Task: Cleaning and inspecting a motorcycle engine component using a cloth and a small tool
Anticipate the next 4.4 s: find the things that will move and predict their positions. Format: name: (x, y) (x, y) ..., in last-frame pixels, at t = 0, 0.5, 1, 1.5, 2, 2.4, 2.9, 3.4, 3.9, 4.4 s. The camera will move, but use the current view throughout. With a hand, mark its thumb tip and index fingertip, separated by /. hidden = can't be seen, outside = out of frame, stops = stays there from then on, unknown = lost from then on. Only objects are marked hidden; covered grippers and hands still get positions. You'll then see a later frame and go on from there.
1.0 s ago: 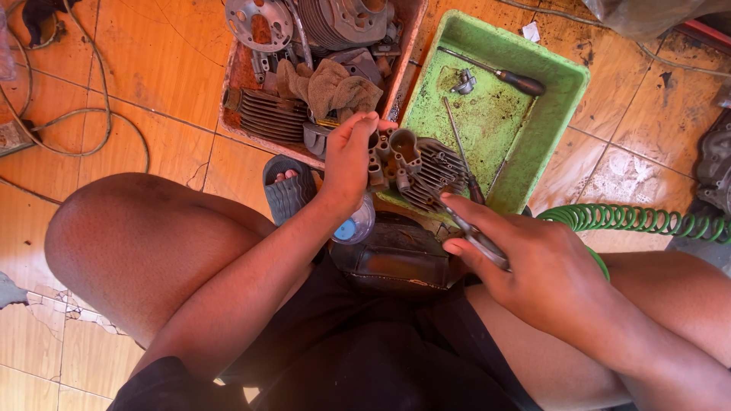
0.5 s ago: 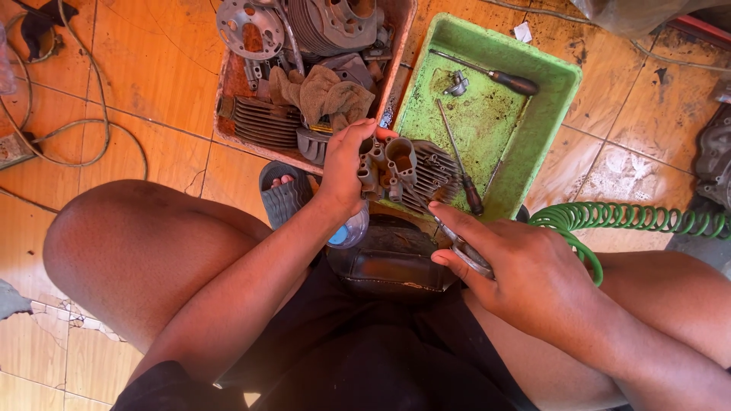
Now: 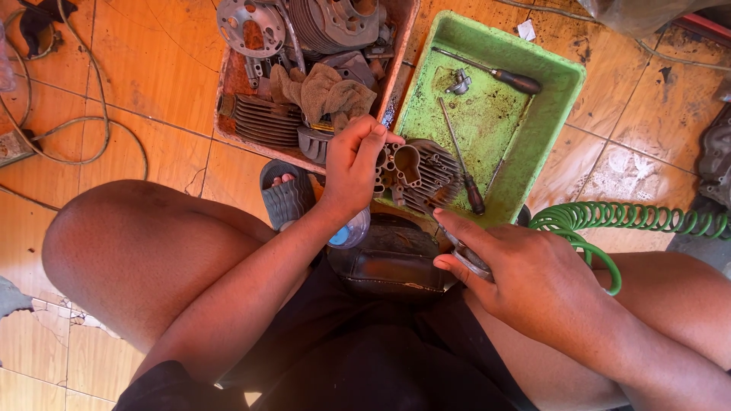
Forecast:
gray metal carburetor body: (395, 169) (402, 179) (410, 184) (399, 183) (397, 191) (406, 197) (407, 204) (403, 194) (409, 163) (379, 157)
metal air blow gun with green coiled hose: (468, 256) (469, 252) (460, 248) (457, 243) (455, 245) (472, 252) (489, 254) (488, 251) (529, 240) (533, 326)
left hand: (381, 127)/(400, 146) (393, 145)/(408, 155) (406, 163)/(413, 169) (385, 139)/(405, 155) (385, 146)/(410, 162) (401, 171)/(408, 178) (405, 167)/(414, 179) (390, 155)/(397, 167) (397, 145)/(412, 147) (354, 151)/(354, 151)
right hand: (444, 267)/(440, 213) (444, 263)/(442, 207) (435, 257)/(440, 204) (433, 246)/(438, 193) (427, 254)/(423, 202) (443, 260)/(438, 205) (457, 268)/(442, 216) (459, 264)/(447, 211) (491, 252)/(484, 178) (485, 359)/(513, 286)

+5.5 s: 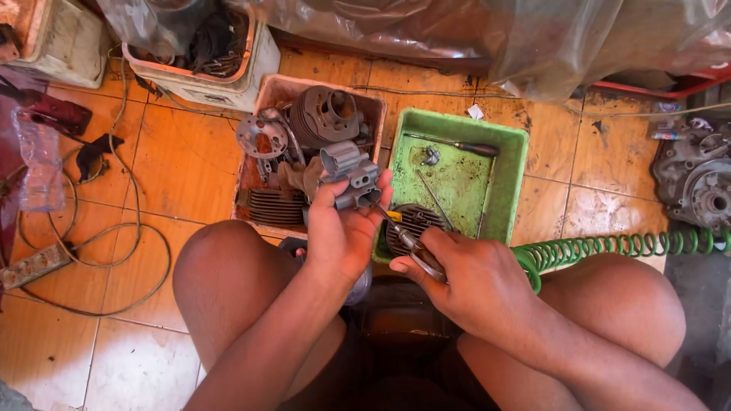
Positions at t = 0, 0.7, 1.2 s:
gray metal carburetor body: (349, 176) (339, 162) (332, 166)
metal air blow gun with green coiled hose: (421, 253) (460, 232) (481, 232)
left hand: (347, 183)/(361, 166) (343, 170)/(364, 142) (323, 159)/(370, 144)
right hand: (397, 267)/(435, 257) (439, 247)/(455, 244) (465, 247)/(475, 255)

